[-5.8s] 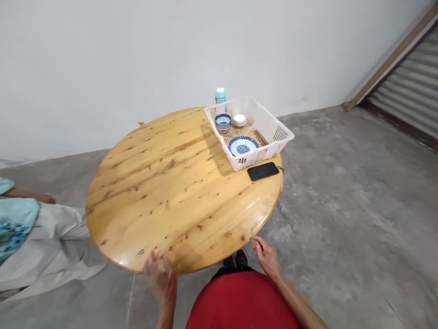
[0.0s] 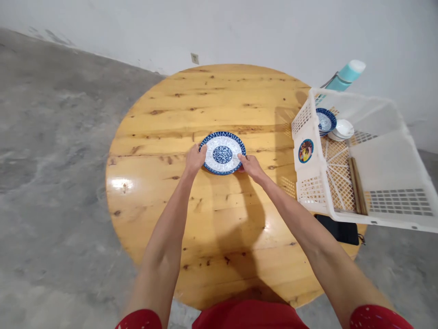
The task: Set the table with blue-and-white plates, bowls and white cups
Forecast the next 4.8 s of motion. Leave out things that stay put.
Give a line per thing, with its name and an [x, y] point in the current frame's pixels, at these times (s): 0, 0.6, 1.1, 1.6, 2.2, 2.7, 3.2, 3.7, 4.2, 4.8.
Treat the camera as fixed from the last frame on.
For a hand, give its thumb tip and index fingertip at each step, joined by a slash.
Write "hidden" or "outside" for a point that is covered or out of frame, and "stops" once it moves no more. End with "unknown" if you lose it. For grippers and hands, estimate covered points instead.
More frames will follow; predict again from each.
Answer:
left hand: [204, 146]/[205, 146] [172, 194]/[173, 186] outside/[134, 327] outside outside [102, 298]/[115, 277] [136, 244]/[142, 229] [180, 160]/[184, 161] [205, 150]/[203, 145] [202, 154]/[206, 143]
right hand: [237, 154]/[238, 163] [278, 263]/[276, 250] outside/[294, 303] outside outside outside [226, 283]/[222, 267] [236, 199]/[240, 191] [231, 173]/[230, 174] [234, 189]/[239, 186]

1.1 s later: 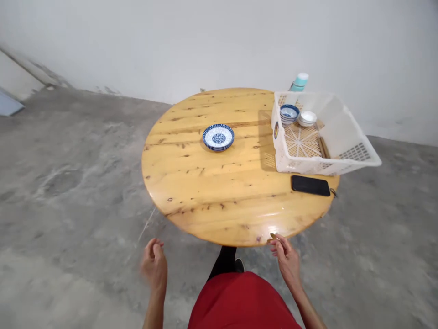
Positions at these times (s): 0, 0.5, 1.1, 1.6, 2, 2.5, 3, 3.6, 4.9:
blue-and-white plate: [218, 137] [218, 137] [218, 137] [218, 137] [218, 137] [218, 137] [217, 137] [218, 134] [226, 189]
left hand: [156, 246]/[156, 239] [178, 260]/[180, 249] [109, 259]/[119, 249] [139, 217]/[145, 214] [162, 182]/[165, 181] [190, 140]/[193, 143] [207, 136]/[206, 136] [203, 132]/[206, 128] [212, 180]/[212, 185]
right hand: [276, 244]/[275, 238] [305, 292]/[299, 280] [228, 261]/[230, 253] [215, 241]/[214, 245] [217, 207]/[217, 207] [225, 160]/[230, 158] [223, 148]/[224, 150] [222, 150]/[226, 149] [227, 210]/[231, 213]

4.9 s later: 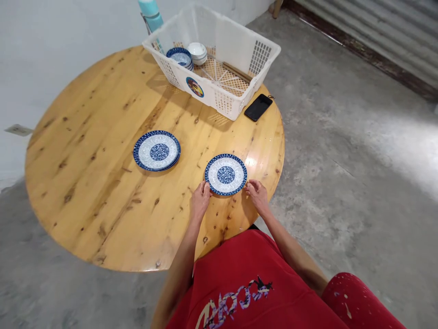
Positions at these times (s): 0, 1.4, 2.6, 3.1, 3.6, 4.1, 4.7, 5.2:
left hand: [208, 184]/[211, 188] [207, 183]/[205, 190] [177, 187]/[179, 184] [201, 187]/[202, 184] [208, 192]/[209, 189] [144, 182]/[149, 181] [141, 163]/[138, 167] [130, 158]/[130, 161]
right hand: [248, 183]/[248, 182] [240, 182]/[239, 180] unknown

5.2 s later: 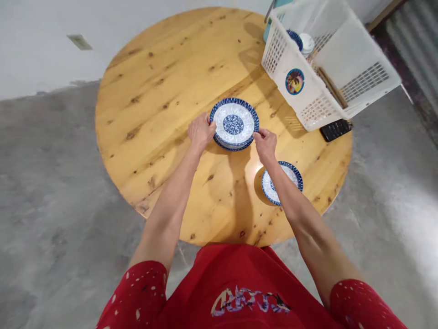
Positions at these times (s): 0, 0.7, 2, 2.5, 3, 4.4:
blue-and-white plate: [233, 122] [210, 244] [151, 265] [177, 193] [181, 181] [184, 181]
left hand: [211, 124]/[209, 126] [187, 261]/[181, 261] [119, 266]/[123, 258] [153, 186]/[151, 187] [160, 173]/[157, 175] [163, 172]/[157, 176]
right hand: [254, 134]/[253, 136] [240, 238]/[232, 233] [176, 287]/[178, 267] [194, 211]/[194, 203] [195, 200]/[194, 195] [197, 202]/[197, 199]

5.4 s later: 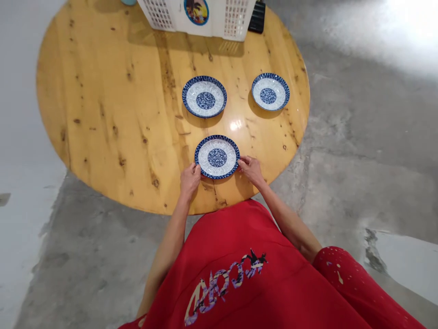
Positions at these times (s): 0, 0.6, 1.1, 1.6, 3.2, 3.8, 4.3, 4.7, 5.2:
left hand: [198, 166]/[196, 174] [203, 165]/[201, 172] stops
right hand: [239, 161]/[236, 160] [240, 161]/[236, 160] [256, 161]/[254, 160] [241, 163]/[238, 162] [239, 168]/[234, 166] [236, 169]/[234, 170] [244, 167]/[243, 165] [239, 130]/[240, 128] [226, 100]/[228, 98]

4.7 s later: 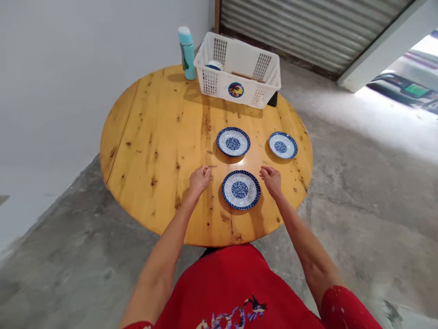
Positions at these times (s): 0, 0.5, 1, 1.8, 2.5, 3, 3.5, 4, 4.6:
blue-and-white plate: [233, 143] [234, 142] [233, 142] [168, 180] [157, 179] [158, 179] [159, 170] [160, 170] [161, 166]
left hand: [209, 170]/[211, 171] [220, 145]/[215, 145] [217, 143]/[215, 142] [144, 177]/[143, 175] [137, 177]/[136, 176] [139, 170]/[142, 169] [145, 158]/[151, 158] [148, 158]/[154, 157] [148, 156]/[147, 159]
right hand: [262, 170]/[260, 168] [249, 146]/[250, 145] [249, 145]/[249, 143] [189, 192]/[192, 190] [176, 191]/[179, 188] [171, 193]/[174, 191] [165, 188]/[169, 187] [164, 186]/[168, 187] [164, 184]/[168, 184]

